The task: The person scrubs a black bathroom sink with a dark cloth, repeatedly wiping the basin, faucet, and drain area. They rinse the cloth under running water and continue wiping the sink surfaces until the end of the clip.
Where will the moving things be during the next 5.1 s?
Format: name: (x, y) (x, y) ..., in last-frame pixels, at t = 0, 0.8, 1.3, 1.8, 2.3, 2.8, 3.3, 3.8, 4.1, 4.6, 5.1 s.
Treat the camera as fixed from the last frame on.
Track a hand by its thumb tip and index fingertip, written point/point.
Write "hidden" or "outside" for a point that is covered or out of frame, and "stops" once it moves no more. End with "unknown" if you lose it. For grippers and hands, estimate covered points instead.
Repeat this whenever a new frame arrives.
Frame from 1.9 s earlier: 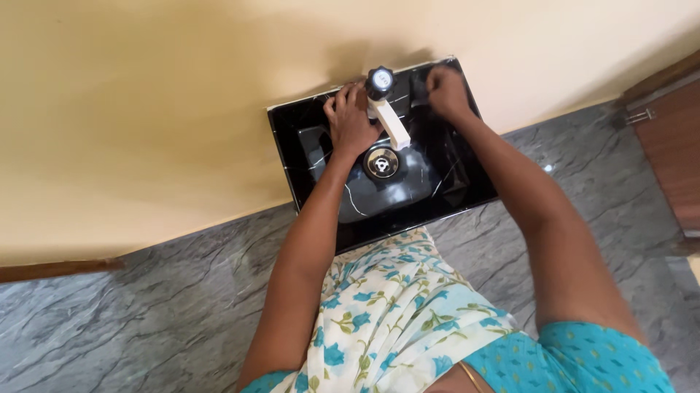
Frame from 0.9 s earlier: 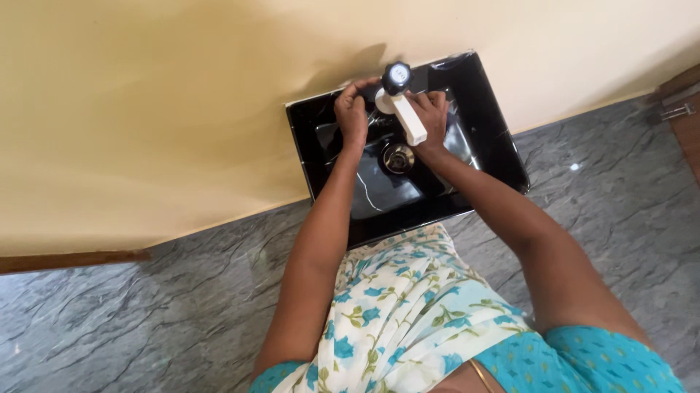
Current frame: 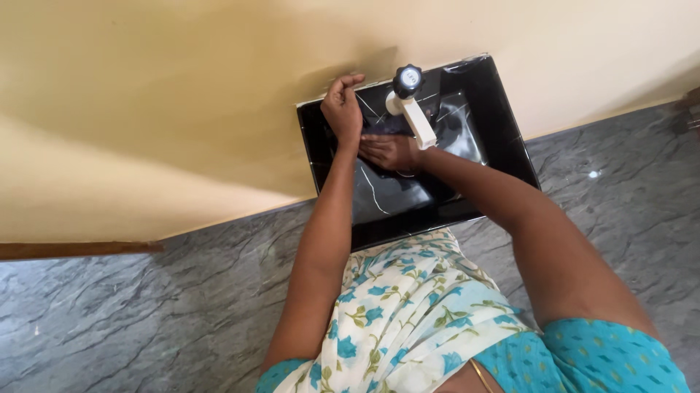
dark dotted cloth: (386, 129) (409, 177) (383, 170) (309, 136) (328, 160) (325, 122) (342, 108) (353, 127) (369, 159) (357, 169) (447, 173)
left hand: (347, 86)/(356, 78) (395, 176)/(385, 154) (379, 163)/(356, 153) (273, 116)/(286, 106) (346, 207)/(339, 194) (333, 138)/(303, 124) (349, 139)/(339, 113) (363, 164)/(350, 135) (352, 193)/(335, 160) (357, 187)/(317, 165) (359, 204)/(338, 173)
right hand: (377, 158)/(359, 147) (417, 166)/(402, 150) (395, 150)/(384, 154) (392, 151)/(385, 145) (380, 159)/(374, 153) (328, 143)/(322, 125) (347, 132)/(346, 104) (368, 155)/(360, 132) (360, 193)/(351, 163) (358, 206)/(346, 178) (432, 175)/(438, 149)

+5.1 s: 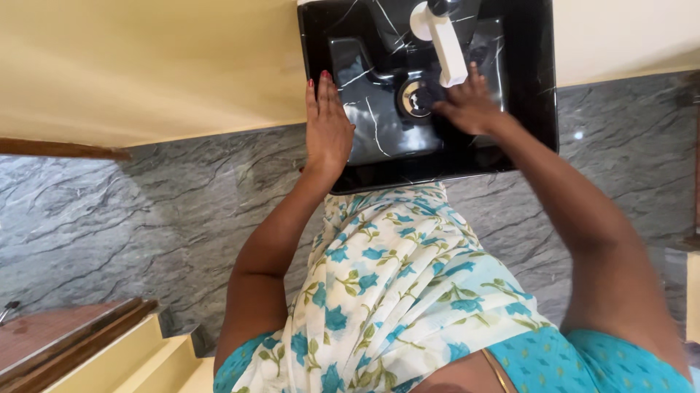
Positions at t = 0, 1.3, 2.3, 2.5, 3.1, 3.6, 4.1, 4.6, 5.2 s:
dark dotted cloth: (454, 104) (419, 111) (481, 120) outside (413, 4) outside outside (432, 18) outside
left hand: (352, 125)/(333, 85) (393, 87)/(378, 65) (418, 96)/(420, 86) (433, 87)/(431, 72) (407, 45)/(381, 8) (407, 46)/(384, 5) (405, 51)/(390, 6) stops
right hand: (438, 103)/(449, 74) (424, 124)/(419, 113) (480, 123)/(472, 119) (498, 5)/outside (428, 3)/outside outside outside (436, 5)/outside (426, 56)/(434, 20)

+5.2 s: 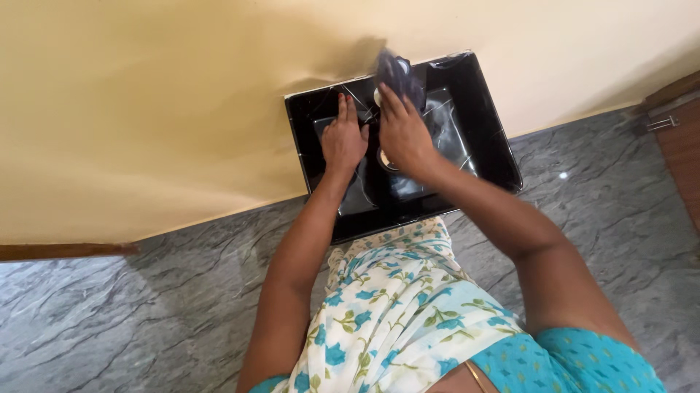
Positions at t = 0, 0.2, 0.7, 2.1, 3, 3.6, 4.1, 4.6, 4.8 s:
dark dotted cloth: (400, 81) (418, 106) (401, 125) (385, 73) (382, 71) (416, 81) (360, 102) (361, 95) (423, 100)
left hand: (366, 128)/(347, 97) (366, 128)/(346, 96) (367, 125)/(346, 94) (368, 130)/(347, 99) (368, 126)/(349, 94) (363, 115)/(339, 81) (340, 96)/(331, 79) (376, 120)/(350, 91) (380, 128)/(363, 91)
right hand: (384, 130)/(385, 102) (399, 136)/(407, 102) (403, 113)/(393, 112) (382, 91)/(387, 71) (405, 89)/(394, 84) (415, 108)/(403, 93) (367, 135)/(352, 111) (382, 131)/(365, 114) (424, 116)/(404, 104)

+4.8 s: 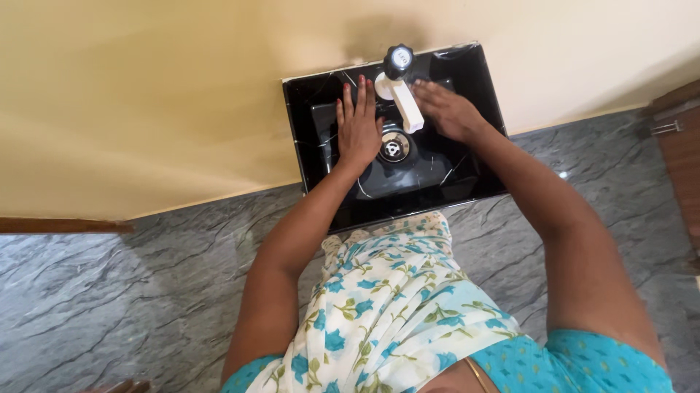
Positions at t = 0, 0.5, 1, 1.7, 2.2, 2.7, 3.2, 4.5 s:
dark dotted cloth: (427, 93) (450, 52) (438, 55) (433, 85) (461, 59) (461, 154) (466, 81) (475, 121)
left hand: (383, 119)/(367, 80) (379, 112)/(375, 80) (378, 112)/(372, 79) (373, 112)/(373, 81) (375, 111)/(376, 79) (372, 115)/(377, 82) (369, 122)/(380, 87) (397, 148)/(397, 144)
right hand: (427, 110)/(408, 96) (429, 82)/(437, 57) (450, 62)/(450, 52) (435, 97)/(435, 86) (463, 60)/(460, 53) (467, 167)/(465, 156) (463, 79)/(461, 81) (484, 133)/(479, 128)

